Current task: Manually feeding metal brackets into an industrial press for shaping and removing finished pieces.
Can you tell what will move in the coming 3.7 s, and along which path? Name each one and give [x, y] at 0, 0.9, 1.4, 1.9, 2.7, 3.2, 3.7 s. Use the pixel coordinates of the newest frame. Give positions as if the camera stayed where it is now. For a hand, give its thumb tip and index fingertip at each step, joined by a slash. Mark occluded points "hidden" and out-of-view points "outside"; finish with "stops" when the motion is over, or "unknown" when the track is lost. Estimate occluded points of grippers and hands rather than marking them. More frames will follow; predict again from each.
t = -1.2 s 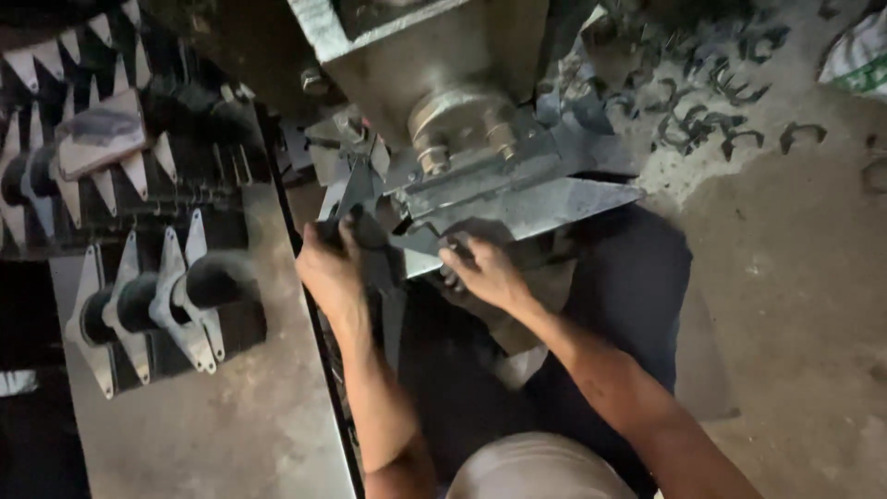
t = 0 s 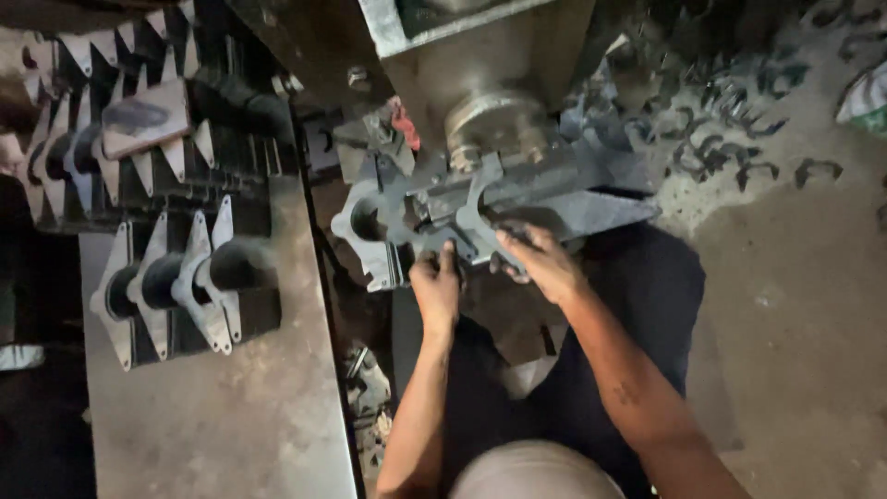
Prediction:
gray curved metal bracket: [471, 215] [476, 214] [472, 214] [469, 207] [458, 207] [445, 198] [450, 202]
gray curved metal bracket: [395, 220] [343, 222] [333, 222] [334, 214] [347, 218] stops
left hand: [448, 244]/[448, 265] [376, 255]/[382, 278] [354, 256]/[352, 271] [383, 247]/[321, 233] [400, 255]/[347, 231] [419, 259]/[360, 235] [480, 288]/[464, 267]
right hand: [501, 235]/[494, 236] [507, 228]/[500, 231] [504, 236]/[501, 236] [501, 232]/[501, 235] [489, 236]/[486, 238] [475, 215]/[472, 221] [476, 219]/[472, 224]

